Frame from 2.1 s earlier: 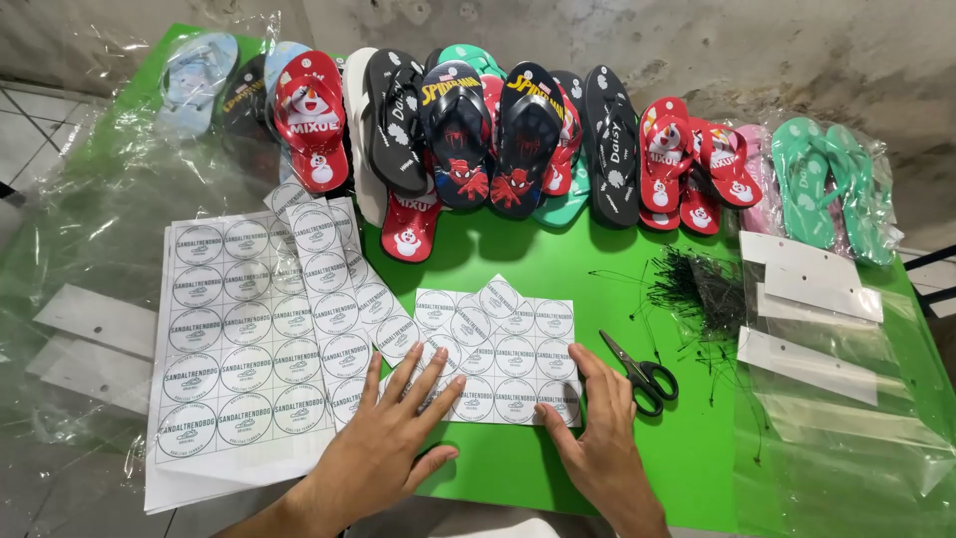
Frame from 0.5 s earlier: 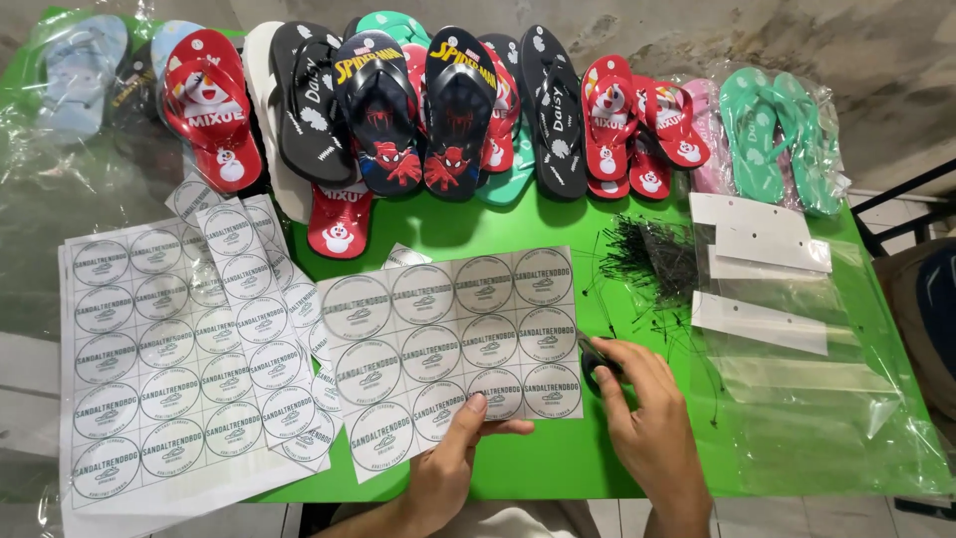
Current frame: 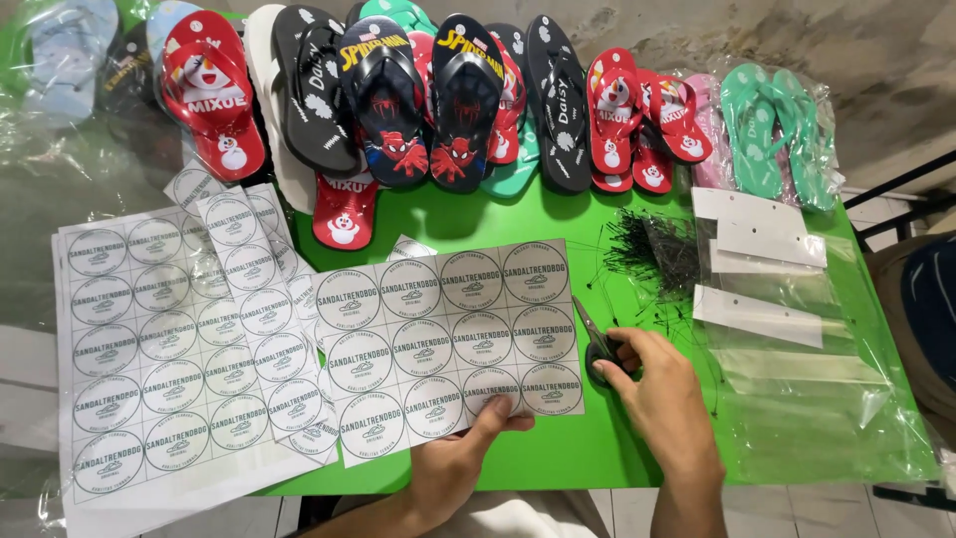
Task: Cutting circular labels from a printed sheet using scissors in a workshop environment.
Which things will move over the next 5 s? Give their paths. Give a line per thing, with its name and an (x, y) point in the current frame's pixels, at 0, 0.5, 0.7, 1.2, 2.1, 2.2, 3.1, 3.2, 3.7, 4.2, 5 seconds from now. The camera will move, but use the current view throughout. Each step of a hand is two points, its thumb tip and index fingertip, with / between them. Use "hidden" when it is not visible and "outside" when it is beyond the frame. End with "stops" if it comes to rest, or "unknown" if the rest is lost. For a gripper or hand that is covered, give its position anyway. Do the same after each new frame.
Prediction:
printed sheet of twelve round labels: (450, 344) (441, 345) (438, 341) (424, 349) (409, 343) (409, 343) (418, 346) (418, 346) (418, 347) (413, 351) (410, 353)
black scissors: (599, 345) (618, 401) (605, 421) (543, 469) (524, 465) (523, 463) (524, 452) stops
left hand: (507, 405)/(525, 418) (499, 397)/(486, 359) (493, 391)/(483, 363) (510, 401)/(519, 418) (485, 395)/(495, 419) (488, 394)/(498, 418) (494, 398)/(506, 417) (495, 397)/(507, 417) (496, 394)/(496, 370) (490, 398)/(497, 413) (490, 399)/(499, 417)
right hand: (597, 369)/(609, 335) (626, 431)/(598, 384) (609, 451)/(582, 403) (528, 507)/(523, 450) (504, 489)/(511, 433) (506, 493)/(512, 440) (515, 482)/(522, 442) stops

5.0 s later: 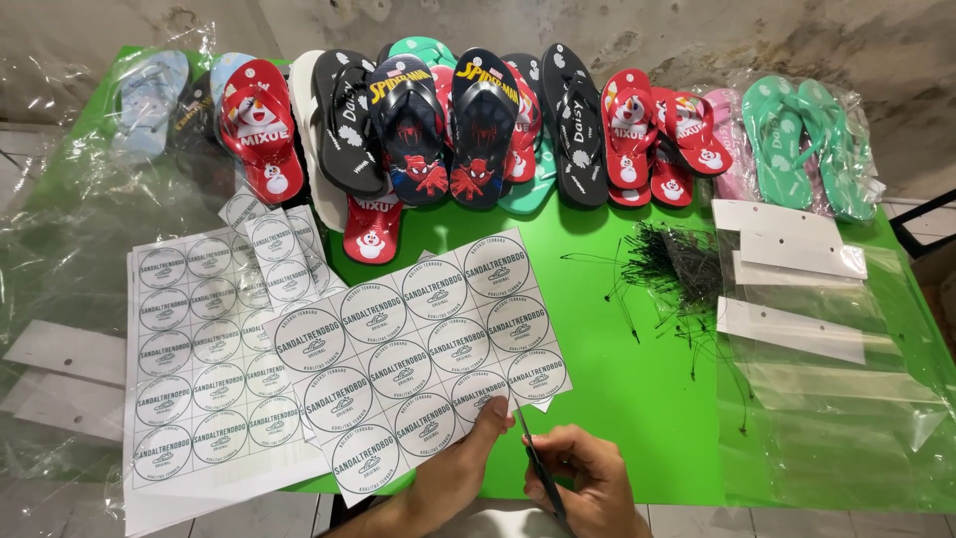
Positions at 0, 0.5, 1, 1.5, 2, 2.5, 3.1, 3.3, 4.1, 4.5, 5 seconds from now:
printed sheet of twelve round labels: (426, 357) (432, 357) (436, 359) (438, 357) (442, 357) (443, 358) (444, 358) (447, 358) stops
left hand: (500, 402)/(511, 422) (503, 404)/(513, 423) (505, 406)/(516, 428) (508, 404)/(520, 429) (511, 404)/(522, 428) (512, 404)/(524, 430) (513, 402)/(526, 425) (513, 403)/(526, 425) (512, 405)/(517, 436) (515, 405)/(519, 437) (515, 405)/(526, 437)

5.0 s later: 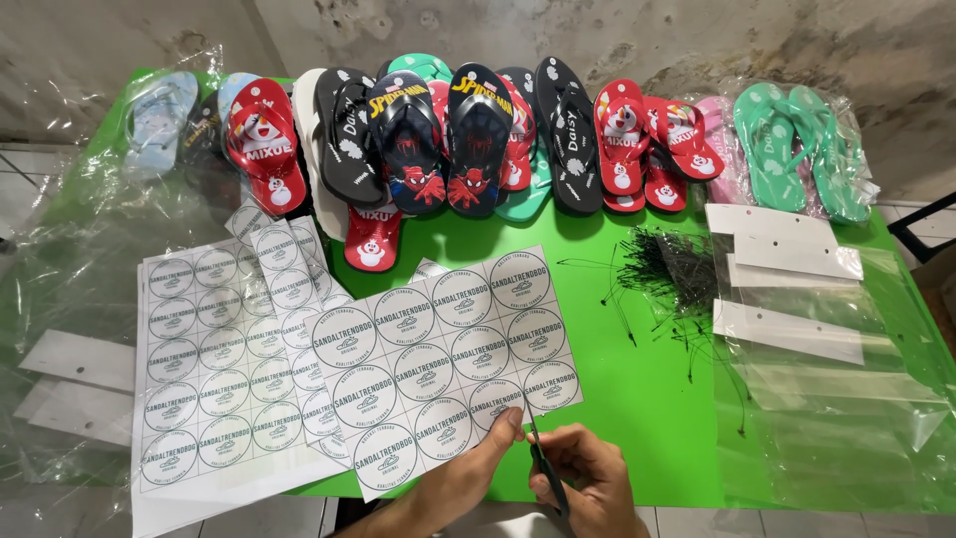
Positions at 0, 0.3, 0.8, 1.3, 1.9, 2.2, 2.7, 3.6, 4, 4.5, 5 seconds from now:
left hand: (513, 407)/(525, 439) (514, 405)/(530, 426) (516, 402)/(534, 426) (518, 406)/(533, 438) (517, 409)/(533, 440) (518, 408)/(538, 438) (518, 407)/(538, 437) (521, 412)/(528, 443) (522, 415)/(524, 441) (523, 410)/(541, 451) (523, 411)/(528, 440)

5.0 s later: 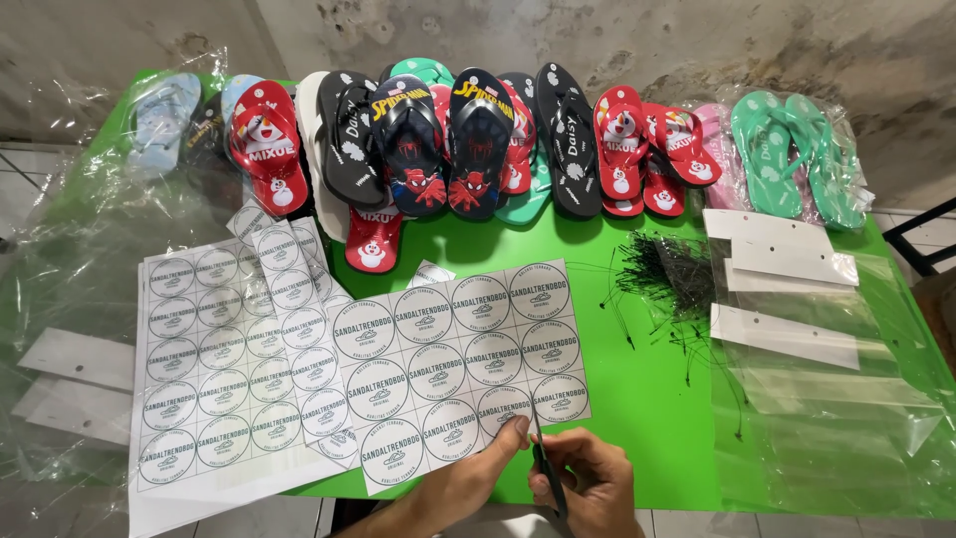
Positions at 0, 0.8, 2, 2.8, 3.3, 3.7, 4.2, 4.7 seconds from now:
left hand: (522, 413)/(528, 442) (513, 403)/(530, 417) (520, 412)/(525, 435) (520, 413)/(525, 396) (521, 413)/(527, 394) (523, 420)/(528, 433) (521, 416)/(524, 450) (521, 419)/(524, 446)

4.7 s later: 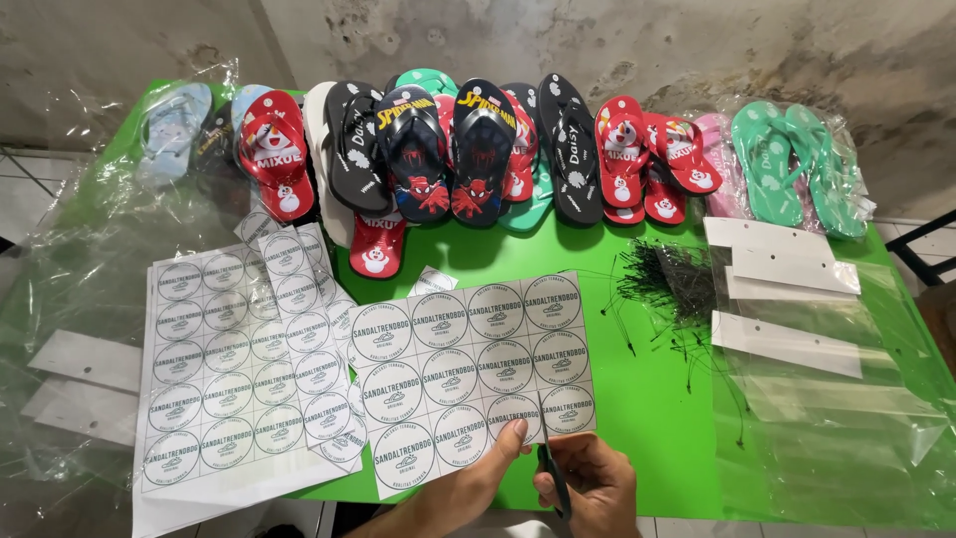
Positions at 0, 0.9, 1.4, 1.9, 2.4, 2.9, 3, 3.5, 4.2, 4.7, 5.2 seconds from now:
printed sheet of twelve round labels: (475, 372) (476, 373) (461, 367) (471, 375) (513, 379) (516, 360) (519, 357) (513, 356) stops
black scissors: (548, 453) (549, 454) (540, 467) (625, 458) (639, 426) (630, 428) (629, 433) (593, 448) (560, 476) stops
left hand: (520, 423)/(523, 450) (521, 423)/(525, 446) (502, 416)/(492, 381) (496, 418)/(534, 472) (523, 436)/(519, 401) (541, 444)/(545, 425) (540, 439)/(537, 404) (532, 427)/(524, 404) (527, 424)/(506, 388) stops
right hand: (536, 477)/(545, 453) (535, 478)/(547, 450) (526, 508)/(534, 463) (584, 481)/(613, 444) (603, 425)/(636, 407) (588, 422)/(623, 414) (589, 428)/(623, 415) (553, 453)/(580, 430) (542, 521)/(544, 491) (543, 514)/(544, 488) (546, 512)/(545, 486)

